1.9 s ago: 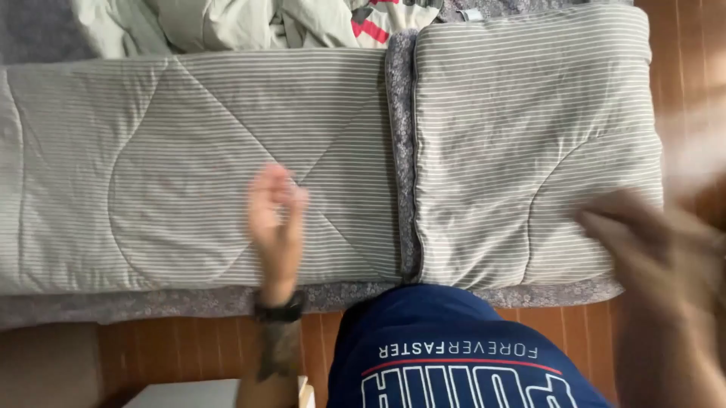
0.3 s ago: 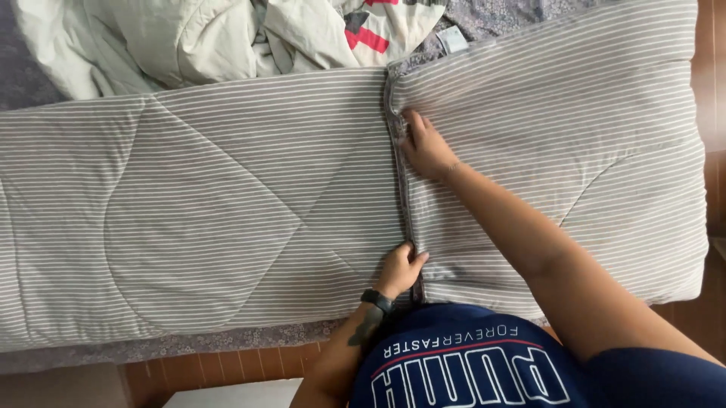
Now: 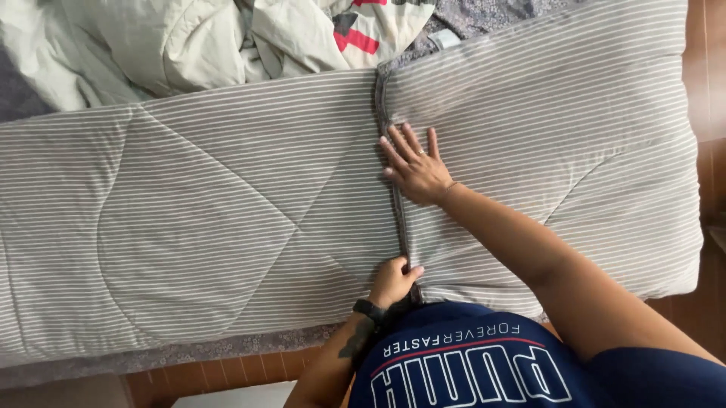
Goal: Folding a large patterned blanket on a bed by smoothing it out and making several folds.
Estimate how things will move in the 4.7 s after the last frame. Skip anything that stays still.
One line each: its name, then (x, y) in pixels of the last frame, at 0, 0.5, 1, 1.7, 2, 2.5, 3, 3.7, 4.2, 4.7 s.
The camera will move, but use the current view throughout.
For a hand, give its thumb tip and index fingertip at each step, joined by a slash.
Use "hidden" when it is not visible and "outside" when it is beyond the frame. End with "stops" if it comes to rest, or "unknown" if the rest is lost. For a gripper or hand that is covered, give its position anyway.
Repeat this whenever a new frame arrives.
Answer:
grey striped blanket: (346, 198) (354, 181) (354, 189) (363, 215) (361, 222) (366, 233) (361, 240) (361, 214) (368, 205) (371, 191)
left hand: (428, 266)/(412, 274) (435, 117)/(429, 86) (418, 123)/(412, 92) (432, 292)/(406, 255) (433, 288)/(408, 261) (427, 294)/(419, 269) (441, 305)/(433, 294) (402, 246)/(397, 244) (411, 132)/(378, 132) (394, 101)/(356, 79)
right hand: (386, 164)/(380, 137) (441, 88)/(447, 51) (415, 111)/(428, 78) (430, 314)/(426, 274) (446, 315)/(428, 277) (440, 315)/(421, 277) (429, 305)/(419, 276) (430, 288)/(414, 264) (436, 296)/(428, 256) (428, 255)/(423, 233)

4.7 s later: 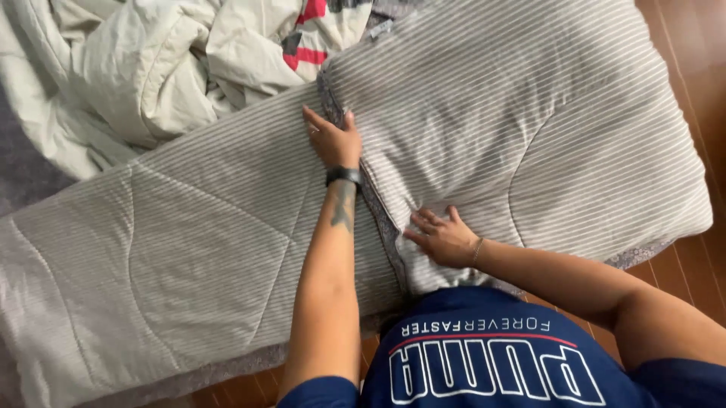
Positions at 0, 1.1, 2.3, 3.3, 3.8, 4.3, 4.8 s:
grey striped blanket: (340, 198) (342, 197) (367, 201) (371, 195) (340, 204) (218, 271) (180, 273)
left hand: (350, 110)/(310, 99) (374, 121)/(354, 99) (412, 248)/(373, 246) (461, 231)/(440, 200) (429, 227)/(393, 201) (294, 243)/(319, 223) (229, 259)/(226, 250)
right hand: (415, 247)/(407, 227) (549, 30)/(576, 1) (609, 187)/(660, 164) (597, 169)/(623, 133) (646, 201)/(643, 183) (343, 369)/(345, 280) (272, 326)/(250, 299)

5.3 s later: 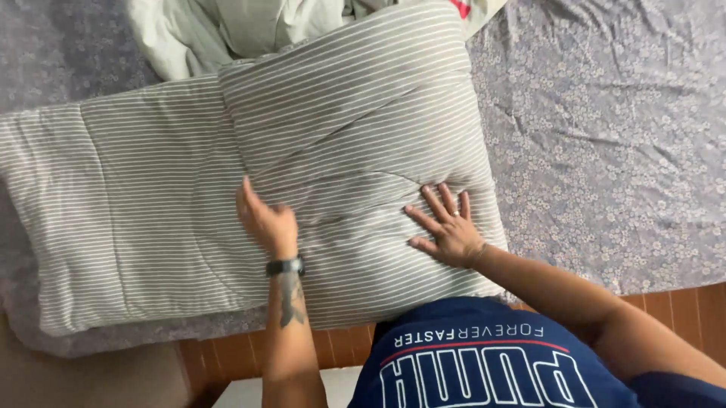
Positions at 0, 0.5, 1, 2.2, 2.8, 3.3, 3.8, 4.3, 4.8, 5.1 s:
grey striped blanket: (278, 193) (282, 177) (269, 172) (363, 193) (378, 175) (385, 168) (406, 154) (371, 164) (366, 183) (367, 196)
left hand: (282, 202)/(249, 179) (404, 10)/(396, 15) (369, 78)/(343, 41) (369, 234)/(338, 226) (519, 21)/outside (549, 21)/(536, 18) (552, 14)/outside (420, 103)/(404, 67) (435, 243)/(416, 206) (464, 231)/(457, 204)
right hand: (408, 244)/(404, 208) (406, 245)/(406, 211) (443, 215)/(462, 173) (480, 287)/(483, 246) (474, 239)/(480, 203) (468, 241)/(474, 211) (500, 187)/(501, 168) (509, 34)/(524, 14) (538, 234)/(561, 187) (481, 243)/(487, 202)

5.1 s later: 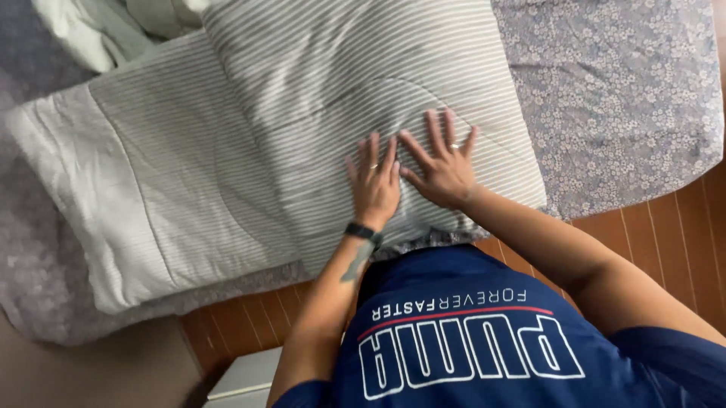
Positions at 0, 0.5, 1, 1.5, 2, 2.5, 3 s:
grey striped blanket: (284, 142) (287, 167) (282, 159) (275, 157) (274, 155) (272, 147) (233, 155)
left hand: (393, 167)/(379, 140) (328, 217)/(288, 217) (313, 220)/(298, 215) (272, 237)/(255, 218) (264, 199)/(245, 175) (175, 154)/(167, 158) (113, 125)/(81, 104)
right hand: (402, 173)/(403, 131) (494, 181)/(530, 140) (507, 164)/(535, 147) (289, 234)/(302, 184) (284, 209)/(277, 165) (277, 188)/(286, 148) (267, 178)/(281, 143)

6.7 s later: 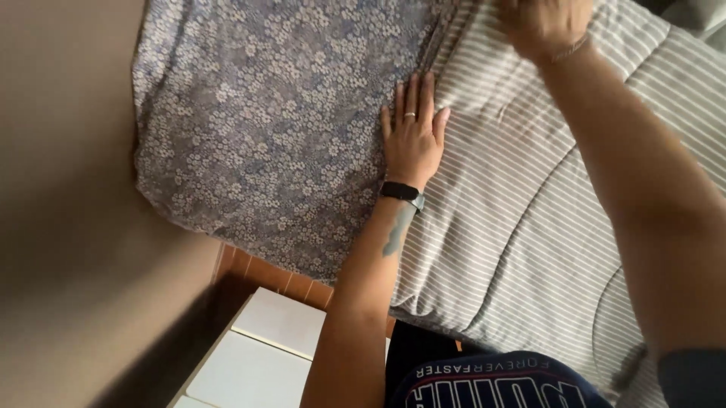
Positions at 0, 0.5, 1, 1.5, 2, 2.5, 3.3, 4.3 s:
grey striped blanket: (579, 215) (602, 209) (627, 244) (694, 310) (714, 320) outside outside outside
left hand: (448, 111)/(429, 76) (439, 109)/(429, 74) (453, 146)/(417, 95) (497, 316)/(492, 235) (616, 365)/(624, 307) outside (714, 204)/outside (628, 346)/(626, 288)
right hand: (504, 4)/(500, 19) (448, 95)/(462, 55) (507, 219)/(510, 193) (533, 271)/(551, 242) (608, 269)/(636, 255) (590, 318)/(641, 296) (582, 291)/(616, 267) outside

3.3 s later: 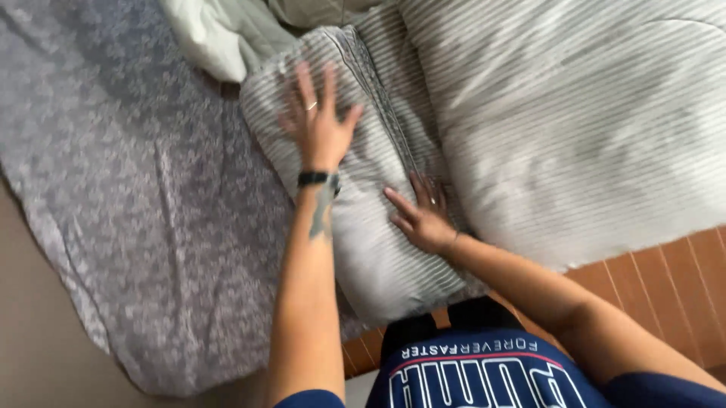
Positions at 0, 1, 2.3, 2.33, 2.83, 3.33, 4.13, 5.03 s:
grey striped blanket: (488, 147) (483, 184) (428, 183) (429, 184) (438, 176) (416, 181) (467, 173) (433, 171)
left hand: (365, 113)/(327, 73) (427, 229)/(401, 193) (274, 255)/(239, 251) (290, 238)/(255, 233) (390, 196)/(377, 184) (325, 240)/(303, 233) (425, 160)/(450, 158) (348, 255)/(342, 241)
right hand: (395, 216)/(390, 186) (498, 215)/(481, 158) (390, 248)/(385, 210) (391, 246)/(385, 210) (640, 161)/(696, 120) (524, 184)/(544, 145) (720, 169)/(712, 156) (623, 132)/(677, 99)

